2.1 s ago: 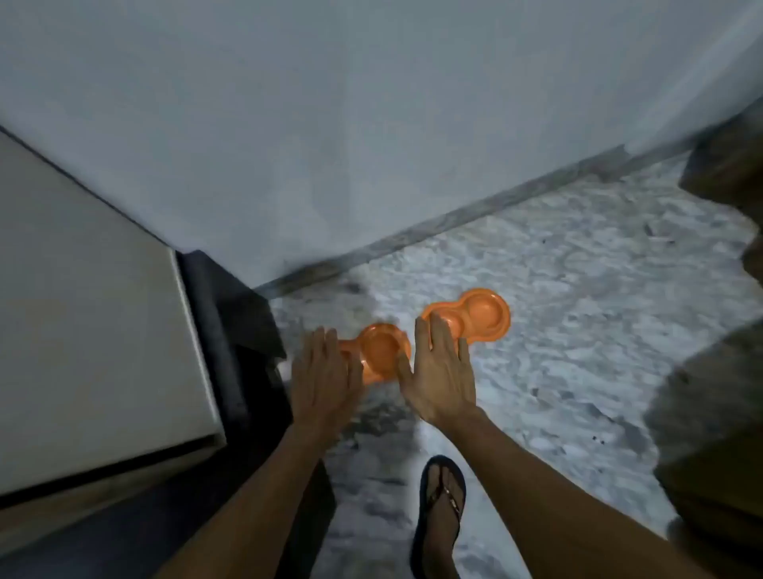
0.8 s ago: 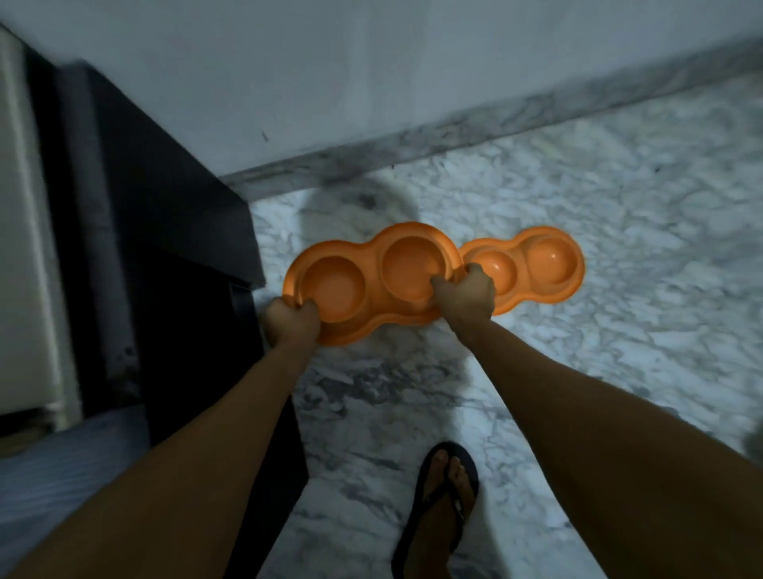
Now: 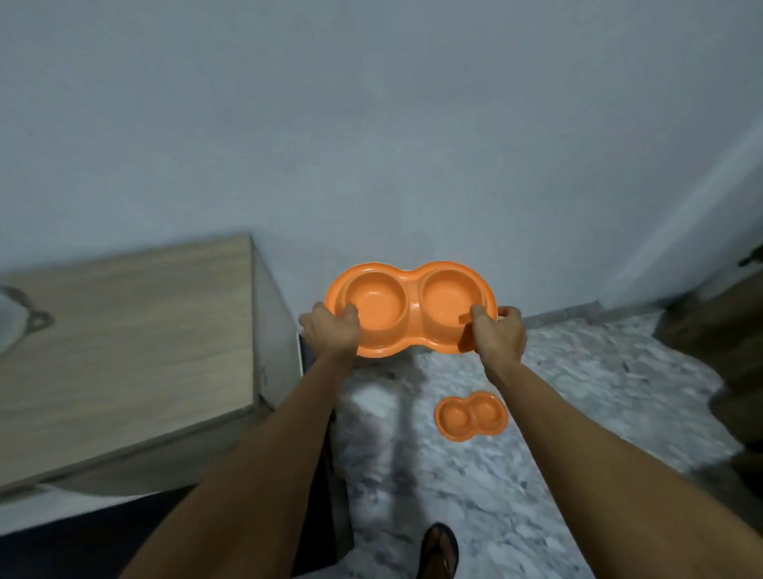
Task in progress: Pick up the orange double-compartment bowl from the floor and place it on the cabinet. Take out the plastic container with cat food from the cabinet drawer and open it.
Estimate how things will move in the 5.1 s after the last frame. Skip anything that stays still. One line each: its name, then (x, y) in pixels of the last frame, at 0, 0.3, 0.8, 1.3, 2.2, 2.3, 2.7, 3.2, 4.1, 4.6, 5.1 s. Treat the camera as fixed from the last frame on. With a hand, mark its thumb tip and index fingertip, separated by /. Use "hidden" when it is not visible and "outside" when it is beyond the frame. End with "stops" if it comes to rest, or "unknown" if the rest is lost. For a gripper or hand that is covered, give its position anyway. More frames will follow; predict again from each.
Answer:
orange double pet bowl: (411, 308) (280, 339) outside outside outside outside outside stops
left hand: (349, 301)/(332, 316) (173, 347)/(154, 356) outside outside outside outside outside outside outside outside outside
right hand: (472, 305)/(492, 310) (346, 338)/(384, 335) outside outside outside outside outside outside outside outside outside

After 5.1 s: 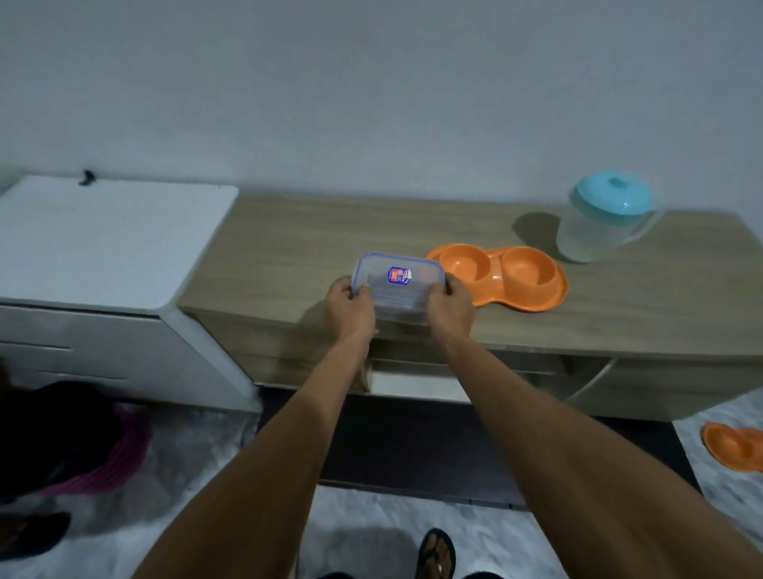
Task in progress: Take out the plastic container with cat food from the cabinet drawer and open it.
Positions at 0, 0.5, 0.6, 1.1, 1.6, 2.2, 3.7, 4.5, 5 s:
clear plastic food container: (398, 294) (365, 252) stops
clear container lid with sticker: (398, 277) (365, 238) (364, 238) (368, 243) (369, 245) (366, 243) (367, 243) (374, 204) (381, 209)
left hand: (363, 289)/(360, 283) (339, 251)/(334, 249) (338, 252)/(334, 250) (325, 223)/(326, 240) (336, 215)/(332, 235) (334, 224)/(320, 254) (329, 233)/(329, 250) (334, 198)/(331, 201) (346, 218)/(347, 217)
right hand: (436, 287)/(430, 275) (402, 248)/(399, 240) (399, 248)/(395, 242) (418, 233)/(414, 245) (412, 229)/(411, 247) (397, 214)/(403, 220) (394, 232)/(403, 252) (410, 207)/(413, 209) (417, 205)/(422, 199)

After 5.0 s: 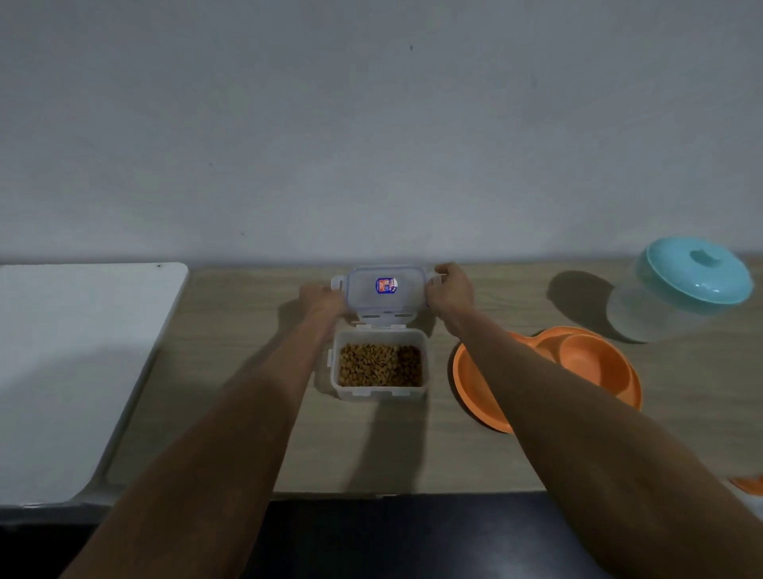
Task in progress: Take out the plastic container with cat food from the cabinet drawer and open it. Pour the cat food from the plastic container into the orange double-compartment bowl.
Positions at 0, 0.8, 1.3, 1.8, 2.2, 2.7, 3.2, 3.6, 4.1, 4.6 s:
clear plastic food container: (379, 363) (379, 363) (381, 361) (501, 320) (604, 331) (588, 334) stops
clear container lid with sticker: (386, 289) (383, 305) stops
left hand: (342, 305)/(340, 299) (317, 325)/(330, 343) (338, 406)/(317, 384) (444, 413)/(414, 378) (517, 422)/(468, 370) stops
right hand: (434, 283)/(438, 272) (428, 307)/(436, 315) (420, 346)/(425, 353) (548, 307)/(557, 313) (636, 322)/(662, 328) (613, 330)/(638, 329) (596, 349)/(623, 345) (596, 348)/(623, 343) (598, 345)/(626, 342) (621, 334)/(640, 336)

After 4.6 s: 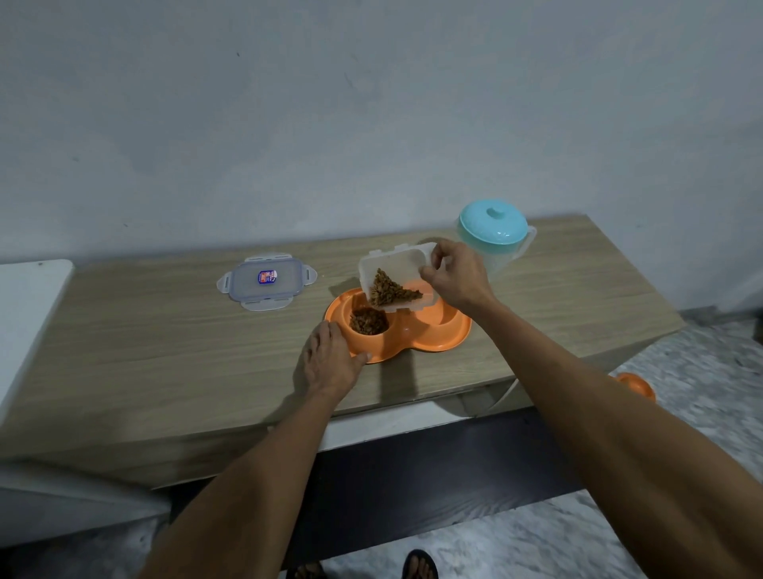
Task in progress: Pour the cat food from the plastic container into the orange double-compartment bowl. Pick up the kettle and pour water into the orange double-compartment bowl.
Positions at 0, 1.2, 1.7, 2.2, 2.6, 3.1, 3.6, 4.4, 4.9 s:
clear plastic food container: (399, 277) (356, 258) stops
clear pitcher with blue lid: (492, 235) (492, 235) (492, 235) (492, 235) (490, 239) (489, 244) (488, 261) stops
left hand: (370, 352)/(332, 319) (369, 354)/(333, 318) (374, 351)/(334, 314) (439, 334)/(400, 290) (449, 332)/(401, 291) stops
right hand: (423, 270)/(434, 270) (385, 245)/(389, 246) (419, 213)/(417, 218) (528, 201)/(519, 204) (527, 213)/(513, 227) (515, 221)/(531, 229) (505, 223)/(520, 237) stops

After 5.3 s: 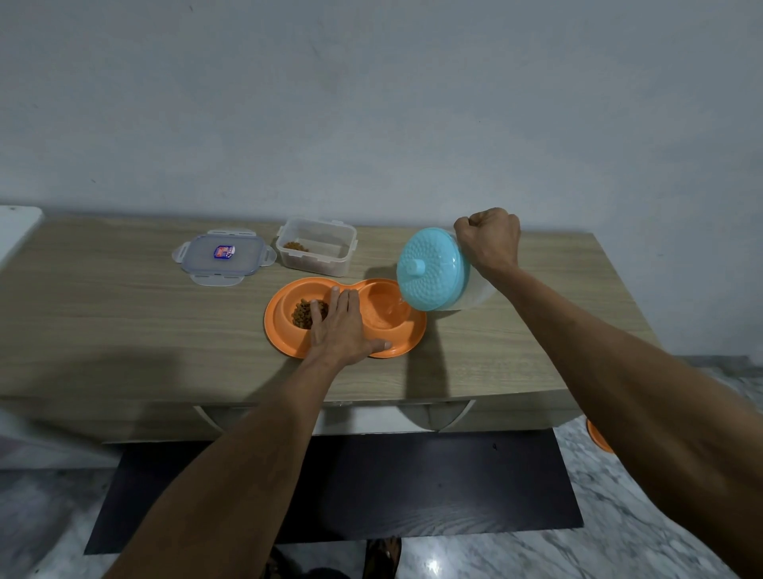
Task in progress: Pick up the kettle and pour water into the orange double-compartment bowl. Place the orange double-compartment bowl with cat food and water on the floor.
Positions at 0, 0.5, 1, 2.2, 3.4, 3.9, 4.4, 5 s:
orange double pet bowl: (346, 318) (346, 318) (346, 318) (346, 318) (346, 318) (345, 321) (438, 352) (751, 488)
clear pitcher with blue lid: (442, 270) (442, 266) (440, 265) (443, 237) (450, 240) stops
left hand: (391, 342)/(353, 287) (391, 342)/(353, 287) (391, 342)/(353, 287) (391, 341)/(354, 286) (303, 293)/(258, 292) (295, 316)/(274, 318) (392, 332)/(374, 333) (679, 444)/(657, 448)
right hand: (469, 223)/(479, 246) (468, 220)/(481, 239) (467, 218)/(477, 239) (481, 221)/(494, 226) (431, 286)/(439, 301) (403, 315)/(423, 322) (504, 365)/(528, 375) outside

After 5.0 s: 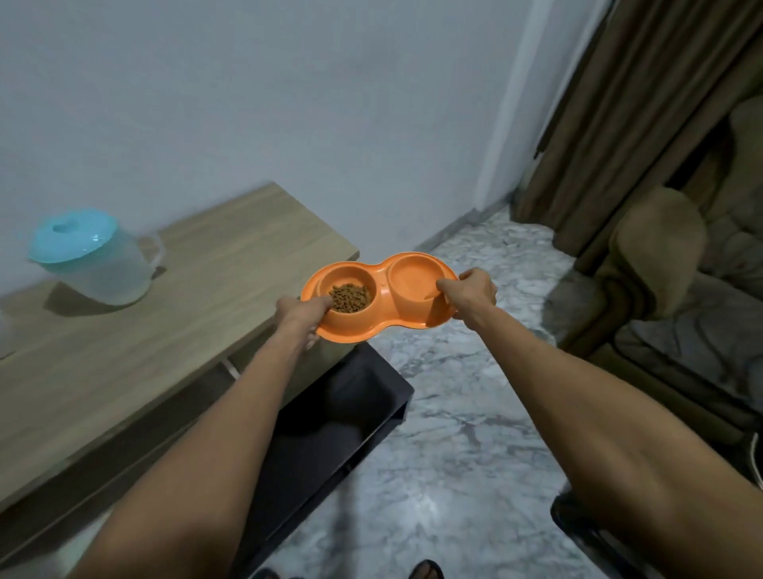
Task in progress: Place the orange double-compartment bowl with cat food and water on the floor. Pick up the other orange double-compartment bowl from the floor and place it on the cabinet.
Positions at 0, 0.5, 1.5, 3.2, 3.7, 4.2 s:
orange double pet bowl: (380, 296) (470, 264) (426, 276) (393, 344) stops
left hand: (331, 299)/(318, 311) (430, 269)/(421, 275) (405, 286)/(398, 295) (383, 338)/(370, 343) (426, 313)/(410, 314) (422, 306)/(413, 309)
right hand: (437, 282)/(458, 280) (517, 252)/(534, 250) (450, 265)/(457, 261) (421, 321)/(426, 321) (450, 301)/(462, 300) (453, 291)/(461, 293)

